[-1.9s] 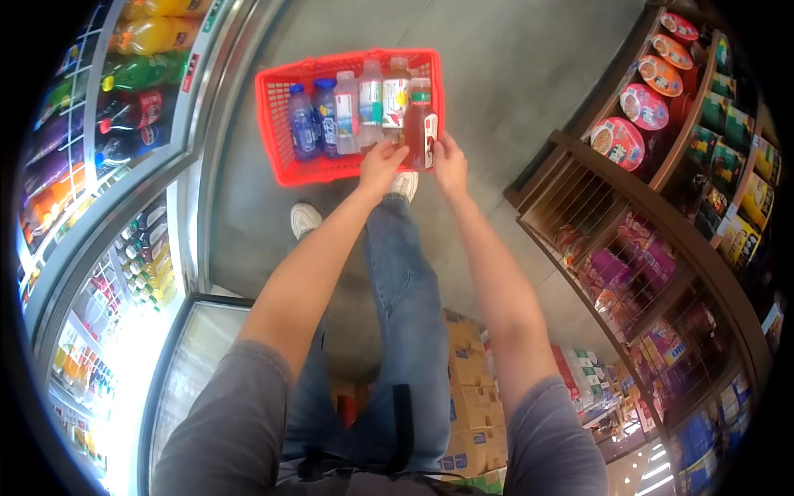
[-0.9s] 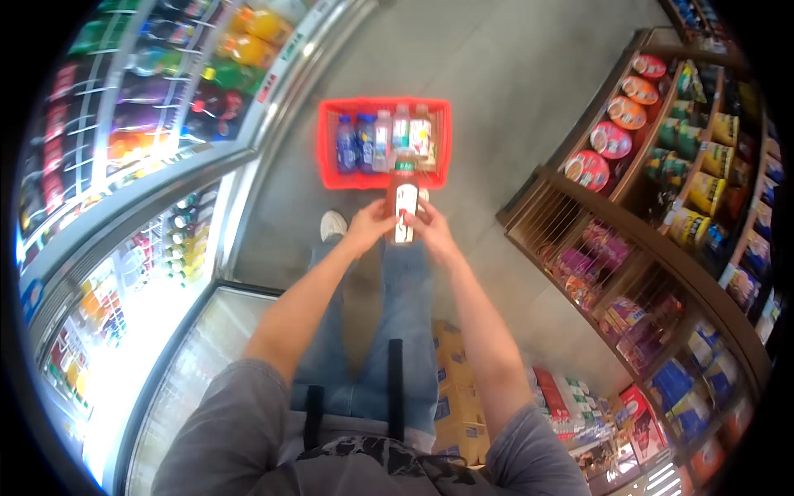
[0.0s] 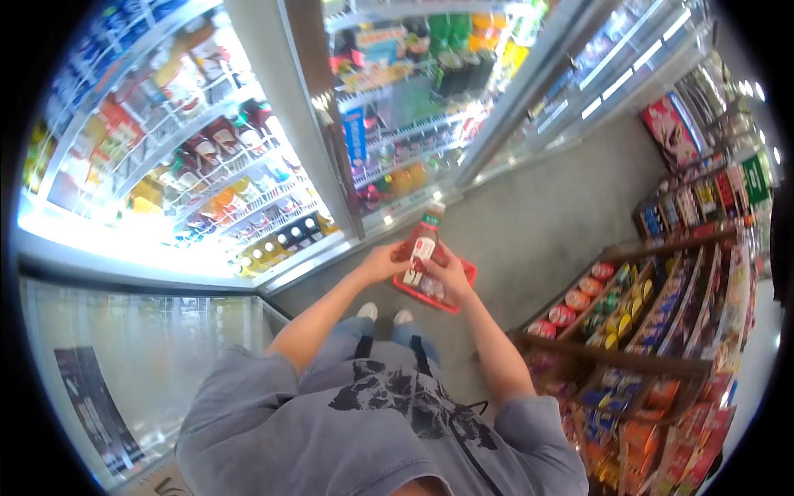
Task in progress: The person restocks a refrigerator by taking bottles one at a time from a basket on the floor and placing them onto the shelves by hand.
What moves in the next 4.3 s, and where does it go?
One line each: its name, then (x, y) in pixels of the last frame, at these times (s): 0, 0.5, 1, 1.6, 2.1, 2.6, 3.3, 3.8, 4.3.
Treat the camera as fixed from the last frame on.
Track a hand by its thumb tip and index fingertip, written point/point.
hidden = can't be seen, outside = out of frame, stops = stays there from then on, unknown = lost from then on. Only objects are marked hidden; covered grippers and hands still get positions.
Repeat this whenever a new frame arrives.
dark red tea bottle with green neck band: (423, 246) (378, 214) (278, 193) (211, 216) (206, 198) (215, 183) (226, 147) stops
left hand: (411, 265)/(411, 245) (376, 250)/(361, 219) (279, 234)/(263, 204) (209, 241)/(198, 225) (195, 218)/(188, 206) (209, 201)/(193, 187) (217, 159)/(202, 141) (218, 155)/(204, 141) (218, 171)/(200, 156)
right hand: (426, 261)/(432, 238) (390, 243)/(391, 203) (295, 226)/(286, 173) (214, 233)/(207, 196) (204, 210)/(202, 187) (216, 199)/(209, 166) (224, 153)/(216, 128) (221, 150)/(216, 132) (236, 182)/(237, 156)

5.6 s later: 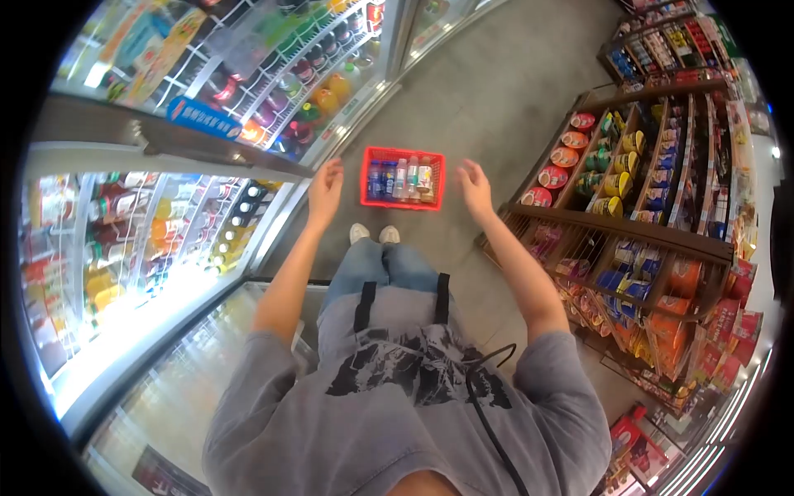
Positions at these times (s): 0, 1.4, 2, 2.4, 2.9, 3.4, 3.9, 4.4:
amber tea bottle with yellow and white label: (424, 176) (425, 174) (427, 180) (419, 180) (386, 169) (306, 157) (216, 187) (124, 240)
left hand: (338, 175)/(337, 161) (423, 181)/(419, 179) (423, 183)/(420, 184) (421, 185)/(416, 182) (386, 185)/(376, 170) (304, 202)/(284, 170) (216, 246)/(191, 215) (128, 287)/(120, 269)
right hand: (458, 170)/(463, 162) (428, 175)/(432, 174) (426, 184)/(429, 182) (422, 186)/(427, 179) (394, 182)/(397, 165) (319, 192)/(315, 151) (229, 236)/(204, 191) (126, 288)/(97, 256)

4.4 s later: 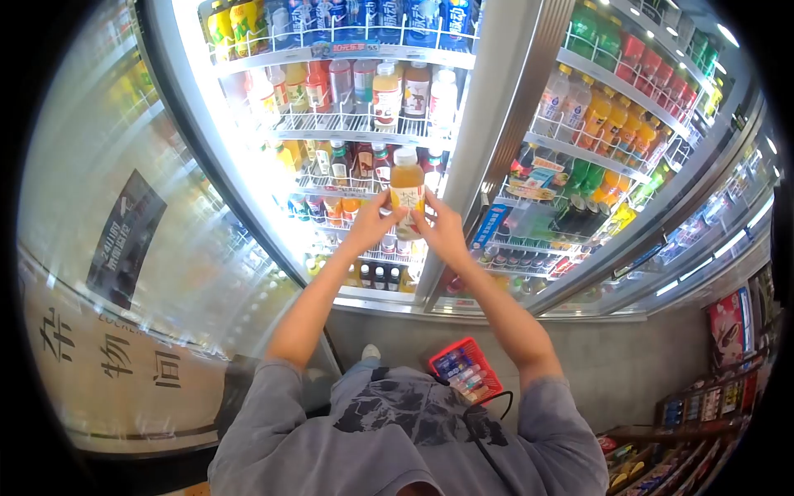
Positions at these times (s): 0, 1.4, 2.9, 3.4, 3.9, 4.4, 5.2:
amber tea bottle with yellow and white label: (407, 195) (382, 85) (386, 91) (391, 100) stops
left hand: (405, 212)/(398, 198) (377, 96)/(372, 80) (391, 113)/(383, 98) (465, 154)/(471, 149) (529, 284)/(534, 282) (497, 347)/(501, 344) (472, 379)/(472, 376)
right hand: (415, 214)/(426, 184) (386, 99)/(394, 77) (398, 129)/(419, 104) (503, 196)/(517, 173) (574, 330)/(582, 322) (537, 387)/(542, 385) (492, 397)/(493, 399)

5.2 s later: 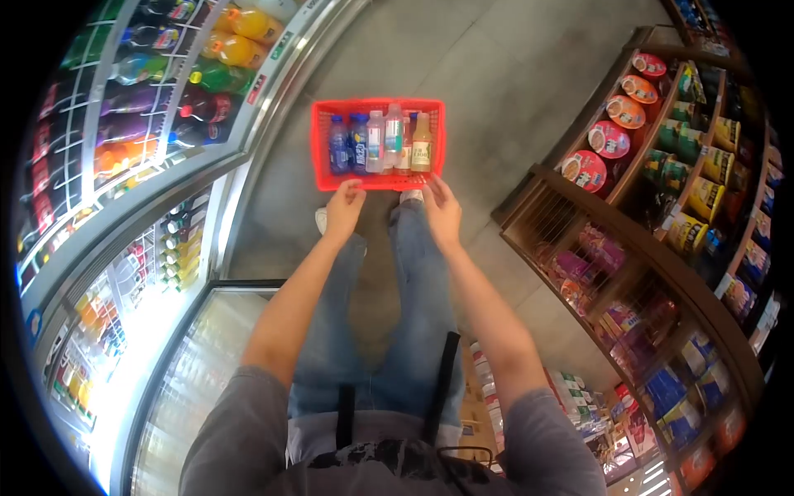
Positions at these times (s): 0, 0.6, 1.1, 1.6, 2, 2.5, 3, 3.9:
clear bottle with teal and white label: (393, 134) (393, 131) (395, 140) (394, 161) (386, 171) (209, 306) hidden hidden
left hand: (364, 193)/(360, 185) (390, 147)/(384, 141) (391, 146)/(388, 146) (392, 168)/(385, 166) (381, 188)/(375, 171) (198, 434)/(164, 344) unknown
right hand: (427, 187)/(434, 177) (401, 147)/(411, 140) (399, 144)/(406, 142) (398, 164)/(401, 160) (393, 183)/(398, 168) (217, 446)/(199, 347) unknown

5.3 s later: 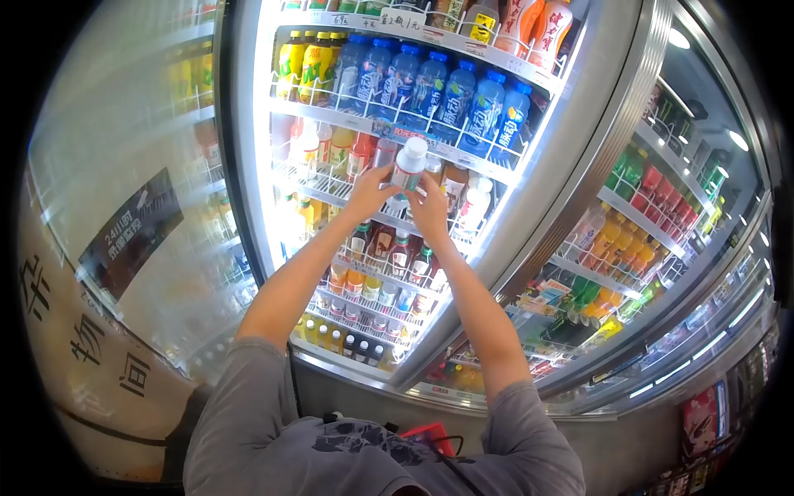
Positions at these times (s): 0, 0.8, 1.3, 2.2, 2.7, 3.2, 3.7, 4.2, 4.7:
left hand: (400, 189)/(395, 165) (392, 184)/(388, 169) (391, 188)/(388, 174) (438, 208)/(441, 197) (554, 389)/(562, 381) (510, 440)/(515, 439) (453, 422)/(457, 422) (430, 438)/(431, 439) (424, 456)/(424, 455)
right hand: (408, 191)/(420, 172) (399, 185)/(412, 169) (398, 189)/(415, 168) (447, 235)/(461, 220) (565, 425)/(582, 418) (524, 466)/(537, 462) (474, 451)/(482, 450) (434, 468)/(439, 467) (426, 476)/(429, 477)

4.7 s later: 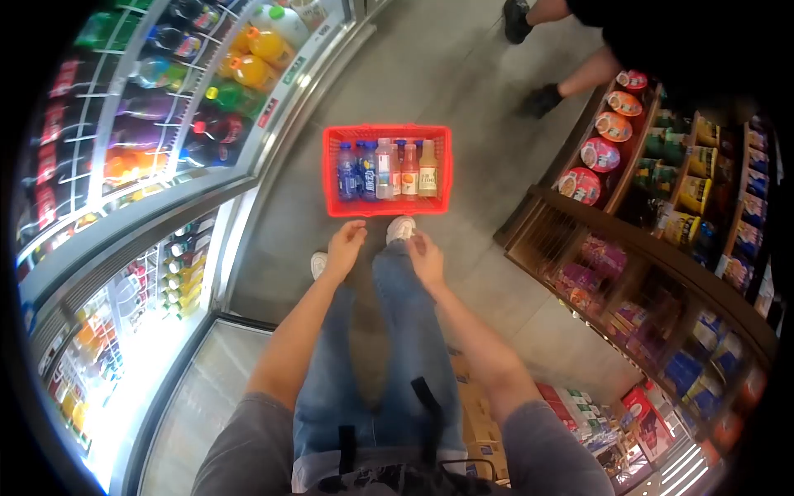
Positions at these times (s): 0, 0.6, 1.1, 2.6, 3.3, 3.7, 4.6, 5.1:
left hand: (364, 231)/(363, 224) (380, 180)/(375, 176) (382, 190)/(381, 187) unknown
right hand: (409, 240)/(416, 230) (386, 176)/(394, 170) (386, 190)/(393, 185) unknown

